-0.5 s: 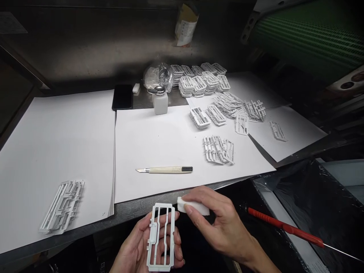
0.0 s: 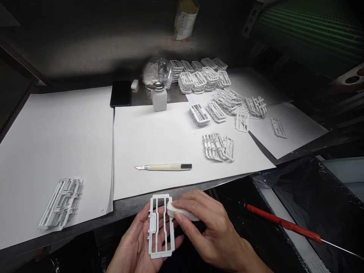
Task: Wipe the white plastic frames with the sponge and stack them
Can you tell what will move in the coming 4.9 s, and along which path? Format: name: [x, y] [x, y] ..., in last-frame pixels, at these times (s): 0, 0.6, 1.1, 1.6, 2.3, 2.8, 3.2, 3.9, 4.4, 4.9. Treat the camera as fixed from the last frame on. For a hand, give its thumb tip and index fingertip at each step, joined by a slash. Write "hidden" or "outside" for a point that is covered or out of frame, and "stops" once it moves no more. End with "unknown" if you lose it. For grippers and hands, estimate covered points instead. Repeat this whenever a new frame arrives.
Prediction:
white sponge: [181, 212] [191, 252] [193, 242] [196, 231] [195, 229] [209, 214] [201, 224] [199, 227] [200, 227] [189, 241]
white plastic frame: [161, 225] [162, 224] [162, 223] [160, 221] [157, 224] [171, 236] [166, 238] [169, 227] stops
left hand: [156, 203]/[166, 201] [152, 203]/[174, 202] [151, 202]/[174, 200] [152, 202]/[171, 198] [153, 205]/[169, 201] [166, 208]/[173, 204] [165, 211]/[167, 212] [155, 202]/[162, 193] [155, 201]/[161, 192] [150, 198]/[162, 191]
right hand: [181, 215]/[170, 207] [188, 255]/[177, 250] [192, 244]/[181, 235] [194, 234]/[182, 225] [194, 229]/[184, 220] [205, 213]/[201, 207] [198, 223]/[192, 216] [196, 229]/[188, 221] [198, 230]/[189, 222] [188, 244]/[177, 233]

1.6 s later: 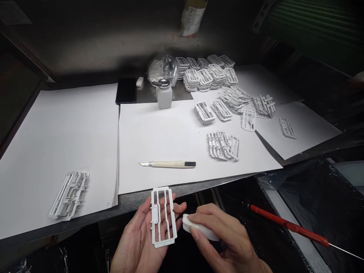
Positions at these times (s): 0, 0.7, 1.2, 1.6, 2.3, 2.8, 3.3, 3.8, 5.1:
white sponge: [200, 227] [199, 225] [213, 212] [204, 221] [202, 224] [203, 224] [192, 236] [168, 220] [204, 189]
white plastic frame: [163, 217] [161, 220] [174, 232] [169, 234] [172, 223] [171, 222] [171, 222] [176, 238] [120, 196]
left hand: [156, 198]/[174, 195] [157, 201]/[173, 198] [170, 205]/[176, 201] [168, 207]/[171, 208] [159, 198]/[165, 190] [158, 197]/[164, 189] [154, 194]/[165, 188] [162, 200]/[181, 197] [117, 198]/[120, 189]
right hand: [198, 231]/[186, 222] [198, 226]/[188, 216] [209, 211]/[205, 204] [202, 220]/[196, 212] [200, 226]/[192, 217] [201, 227]/[193, 218] [192, 240]/[181, 228] [174, 223]/[163, 216] [199, 190]/[195, 182]

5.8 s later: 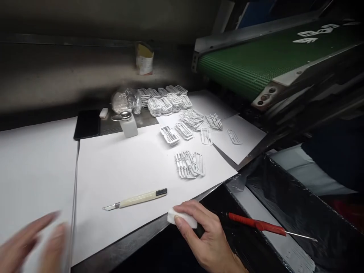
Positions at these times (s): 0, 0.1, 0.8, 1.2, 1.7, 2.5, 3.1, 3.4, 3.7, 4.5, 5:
white sponge: [181, 219] [193, 216] [239, 199] [241, 186] [245, 198] [190, 228] [167, 262] outside outside [159, 263] [174, 252]
right hand: [179, 220]/[173, 211] [190, 216]/[185, 208] [236, 197]/[233, 191] [248, 184]/[238, 180] [251, 193]/[239, 188] [188, 224]/[184, 220] [168, 270]/[156, 259] outside outside [161, 265]/[147, 260] [174, 256]/[161, 254]

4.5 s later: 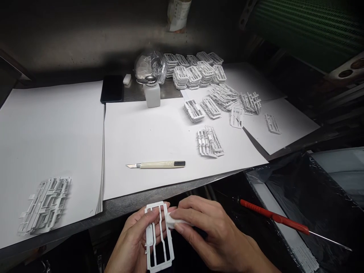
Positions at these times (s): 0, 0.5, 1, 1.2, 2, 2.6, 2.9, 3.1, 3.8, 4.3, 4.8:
white sponge: [176, 219] [193, 215] [162, 205] [177, 203] [172, 217] [179, 240] [194, 226] [197, 222] [176, 224] [168, 254] [168, 236]
white plastic frame: [159, 237] [161, 232] [161, 238] [160, 234] [161, 234] [154, 224] [152, 224] [147, 247] [154, 239] stops
left hand: [162, 207]/[164, 202] [156, 200]/[169, 199] [153, 201]/[167, 204] [152, 198]/[169, 206] [154, 199]/[170, 204] [146, 196]/[162, 191] [144, 195]/[159, 193] [154, 198]/[158, 212] [149, 195]/[163, 201] [146, 192]/[164, 201] [144, 194]/[162, 200]
right hand: [178, 221]/[166, 214] [192, 218]/[181, 213] [166, 207]/[157, 202] [176, 206]/[165, 200] [172, 220]/[161, 210] [179, 247]/[169, 243] [196, 230]/[186, 219] [197, 226]/[188, 215] [179, 230]/[167, 221] [170, 257]/[159, 249] [172, 244]/[159, 237]

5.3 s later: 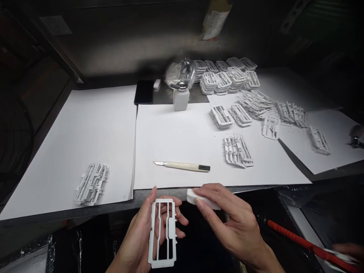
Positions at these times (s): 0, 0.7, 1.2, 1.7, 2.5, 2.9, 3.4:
white sponge: [202, 199] [201, 200] [203, 202] [246, 205] [279, 206] [215, 201] [218, 206]
white plastic frame: [163, 233] [152, 230] [96, 180] hidden hidden hidden hidden
white plastic frame: hidden hidden hidden hidden [207, 201] [183, 227] [182, 226]
left hand: [163, 189]/[182, 202] [148, 189]/[167, 196] [100, 161]/[86, 166] [219, 151]/[211, 146] [215, 173]/[231, 187] [191, 200]/[210, 228] [184, 197]/[201, 204]
right hand: [200, 202]/[192, 192] [200, 204]/[193, 193] [200, 204]/[193, 193] [242, 206]/[238, 194] [273, 204]/[269, 196] [213, 200]/[206, 191] [217, 208]/[208, 198]

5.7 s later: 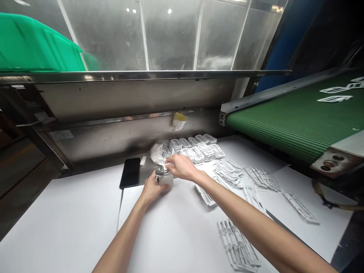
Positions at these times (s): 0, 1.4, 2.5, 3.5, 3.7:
white sponge: [167, 165] [167, 165] [166, 164] [171, 162] [180, 170]
right hand: [167, 167]/[167, 163] [166, 169]/[166, 164] [166, 169]/[166, 164] [169, 165]/[170, 161] [176, 170]/[176, 166]

